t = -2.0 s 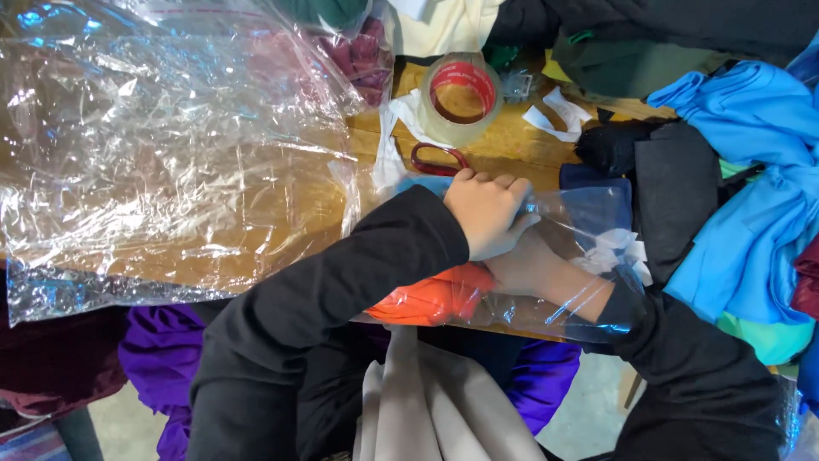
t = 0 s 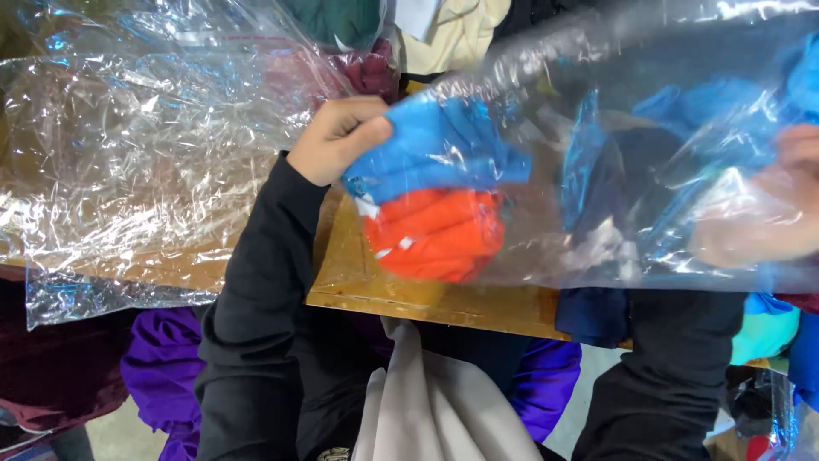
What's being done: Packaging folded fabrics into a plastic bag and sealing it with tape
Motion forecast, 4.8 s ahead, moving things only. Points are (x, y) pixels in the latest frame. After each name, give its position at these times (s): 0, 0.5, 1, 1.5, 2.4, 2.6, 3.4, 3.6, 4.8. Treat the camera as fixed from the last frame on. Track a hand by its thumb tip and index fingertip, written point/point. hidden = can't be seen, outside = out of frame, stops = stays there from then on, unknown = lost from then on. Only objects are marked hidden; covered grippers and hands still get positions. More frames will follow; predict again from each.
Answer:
clear plastic bag with blue and orange folded fabrics: (493, 186) (510, 138) (503, 144) (500, 146) (509, 125) (506, 124) (507, 132) (504, 146) (503, 151)
left hand: (391, 121)/(378, 147) (436, 178)/(433, 124) (453, 208)/(444, 170) (457, 204)/(449, 162) (455, 215)/(456, 155) (450, 214)/(452, 163) (446, 215)/(448, 157) (454, 187)/(446, 160) (451, 174)/(454, 158)
right hand: (765, 151)/(728, 156) (534, 210)/(552, 160) (503, 234)/(514, 190) (518, 226)/(532, 177) (514, 221)/(528, 178) (511, 224)/(525, 176) (532, 220)/(537, 173) (572, 204)/(553, 147) (569, 208)/(549, 173)

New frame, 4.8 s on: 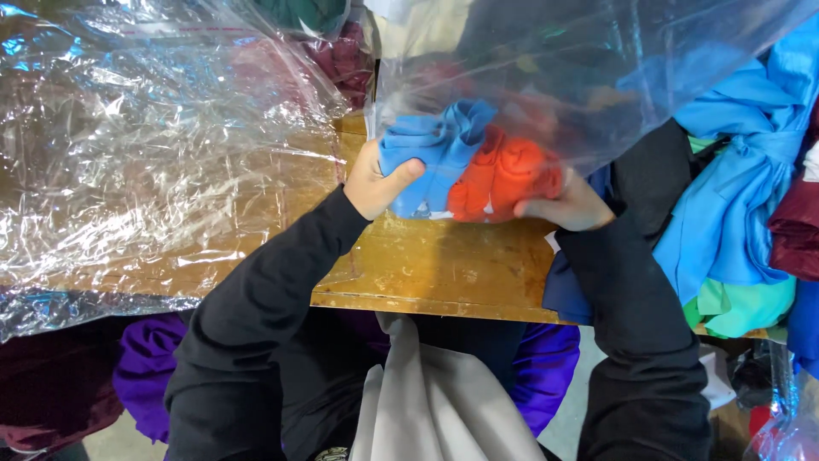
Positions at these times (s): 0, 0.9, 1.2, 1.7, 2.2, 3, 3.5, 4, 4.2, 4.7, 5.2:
clear plastic bag with blue and orange folded fabrics: (484, 134) (484, 106) (486, 107) (487, 108) (485, 121) (448, 87) (427, 118) (397, 152) (296, 156) (329, 160) (450, 148)
red-handled scissors: hidden (441, 193) (441, 193) (441, 193) (441, 193) (441, 193) (509, 153) (563, 122) (577, 122) stops
navy folded fabric with white label: (568, 254) (568, 254) (568, 254) (568, 254) (568, 254) (568, 254) (568, 254) (568, 254) (568, 254) (562, 233) (556, 248)
left hand: (431, 161)/(433, 144) (437, 187)/(414, 129) (443, 212)/(423, 114) (441, 201)/(428, 133) (426, 199)/(416, 136) (389, 139)/(390, 109) (362, 150)/(354, 133) (339, 156)/(348, 113) (362, 143)/(365, 106) (337, 121)/(328, 85) (372, 141)/(374, 122)
right hand: (555, 189)/(533, 154) (514, 202)/(527, 146) (504, 223)/(514, 152) (495, 208)/(504, 155) (485, 209)/(492, 164) (495, 199)/(502, 134) (615, 152)/(600, 136) (596, 122)/(606, 99) (523, 160)/(516, 153) (450, 148)/(441, 111) (481, 168)/(480, 132)

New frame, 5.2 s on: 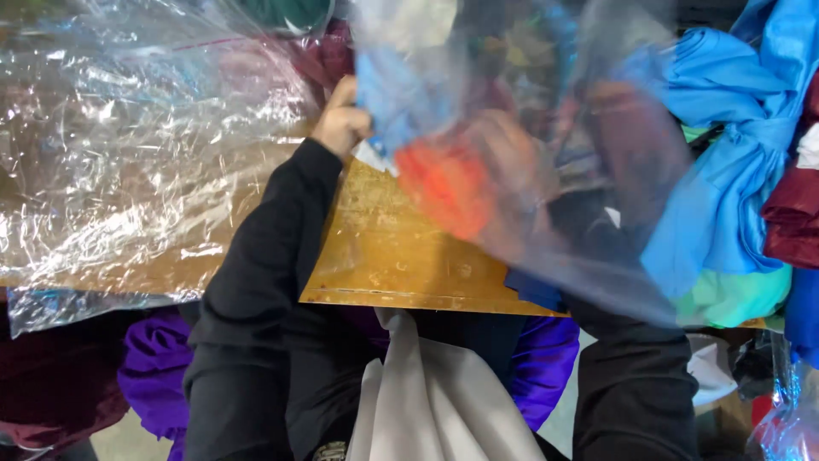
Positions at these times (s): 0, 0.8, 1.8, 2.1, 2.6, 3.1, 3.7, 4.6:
clear plastic bag with blue and orange folded fabrics: (442, 141) (401, 95) (400, 102) (360, 109) (374, 105) (392, 98) (381, 89) (396, 84)
roll of clear tape with red core: (445, 97) (471, 107) stops
navy folded fabric with white label: (544, 237) (517, 202) stops
left hand: (363, 137)/(365, 118) (356, 106)/(355, 51) (330, 125)/(341, 53) (328, 85)/(350, 42) (335, 104)/(360, 57) (381, 79)/(374, 37) (342, 105)/(330, 26) (431, 138)/(379, 58)
right hand: (472, 159)/(470, 124) (449, 137)/(435, 140) (424, 109)/(409, 71) (393, 121)/(399, 72) (392, 106)/(383, 65) (424, 103)/(425, 64) (423, 173)/(433, 155) (410, 205)/(399, 190)

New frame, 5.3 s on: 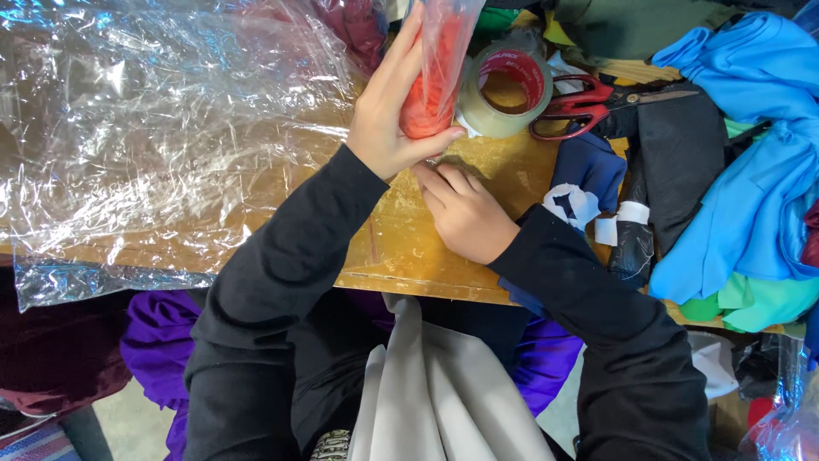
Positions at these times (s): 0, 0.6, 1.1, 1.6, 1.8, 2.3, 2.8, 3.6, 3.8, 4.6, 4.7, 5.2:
left hand: (469, 131)/(429, 33) (472, 155)/(440, 47) (433, 164)/(433, 46) (424, 184)/(417, 66) (443, 181)/(420, 74) (435, 167)/(427, 66) (432, 168)/(427, 65) (432, 165)/(426, 77) (434, 167)/(427, 75) (429, 180)/(428, 72) (431, 179)/(426, 75) (420, 187)/(430, 71)
right hand: (431, 197)/(423, 183) (450, 204)/(426, 174) (425, 176)/(438, 182) (427, 165)/(436, 175) (424, 166)/(439, 178) (539, 65)/(556, 50) (539, 72)/(542, 75) (541, 69)/(547, 68) (548, 65)/(554, 67) (448, 172)/(450, 166) (447, 173)/(447, 170) (434, 169)/(436, 166)

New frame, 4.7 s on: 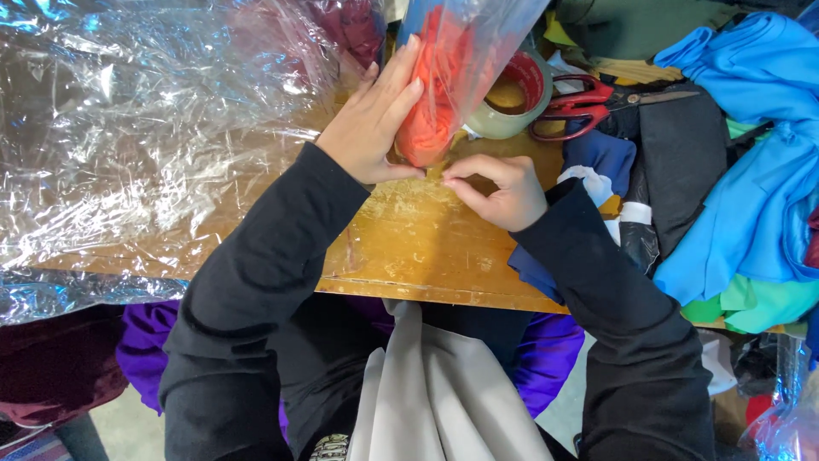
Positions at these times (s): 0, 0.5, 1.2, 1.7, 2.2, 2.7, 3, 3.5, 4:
left hand: (430, 183)/(425, 80) (419, 192)/(429, 76) (416, 191)/(426, 80) (419, 195)/(425, 78) (439, 176)/(427, 78) (439, 167)/(425, 77) (441, 173)/(422, 80) (429, 165)/(423, 78) (431, 163)/(423, 80)
right hand: (446, 178)/(447, 175) (433, 174)/(435, 171) (429, 168)/(437, 179) (427, 165)/(438, 176) (423, 165)/(450, 179) (427, 162)/(456, 169) (466, 140)/(469, 150) (480, 125)/(471, 133) (475, 130)/(467, 128)

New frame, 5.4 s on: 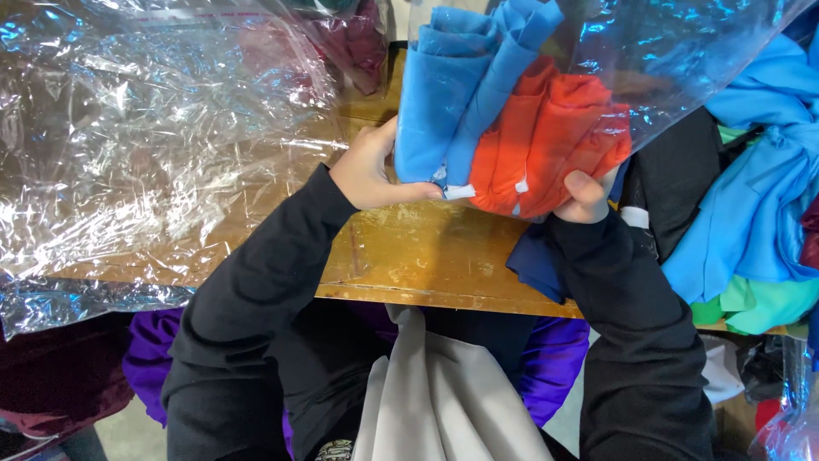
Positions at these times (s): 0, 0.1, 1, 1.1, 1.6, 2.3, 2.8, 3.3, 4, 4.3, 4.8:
clear plastic bag with blue and orange folded fabrics: (512, 109) (514, 108) (379, 80) (392, 81) (421, 88) (422, 84) (424, 85) (428, 84) (421, 86) (422, 85) (429, 86)
left hand: (436, 198)/(438, 120) (436, 201)/(438, 119) (400, 140)/(378, 88) (411, 133)/(354, 70) (433, 194)/(391, 64) (407, 179)/(388, 67) (406, 182)/(390, 73) (411, 207)/(388, 73) (424, 189)/(394, 78) (429, 186)/(392, 76) (426, 181)/(396, 73)
right hand: (569, 176)/(587, 96) (570, 179)/(586, 98) (516, 143)/(518, 120) (471, 171)/(473, 143) (421, 193)/(441, 162) (422, 199)/(415, 193) (422, 187)/(418, 188) (426, 178)/(444, 198) (413, 186)/(452, 178) (437, 176)/(454, 169) (520, 67)/(520, 62)

